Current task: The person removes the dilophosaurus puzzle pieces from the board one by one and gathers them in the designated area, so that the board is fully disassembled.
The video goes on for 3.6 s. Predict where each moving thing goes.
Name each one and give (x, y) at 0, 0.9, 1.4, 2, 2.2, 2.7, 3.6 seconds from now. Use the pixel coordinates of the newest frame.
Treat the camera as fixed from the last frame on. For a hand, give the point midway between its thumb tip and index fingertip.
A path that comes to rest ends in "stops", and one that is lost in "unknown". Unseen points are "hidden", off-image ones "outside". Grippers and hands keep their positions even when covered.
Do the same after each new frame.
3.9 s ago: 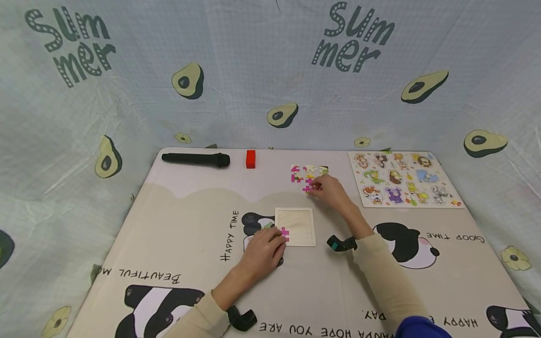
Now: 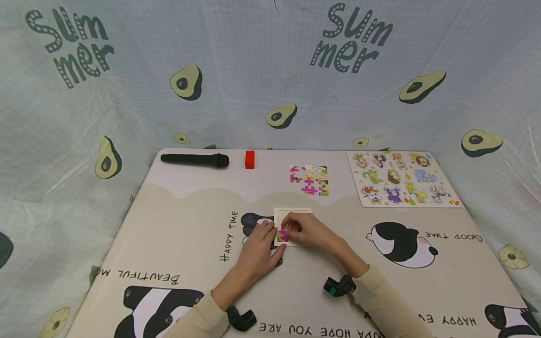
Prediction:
pink and green puzzle piece: (283, 235) (287, 218) (291, 201) (294, 187) stops
right hand: (281, 231) (286, 214) (290, 197) (292, 183) (292, 182) (292, 182) (291, 190)

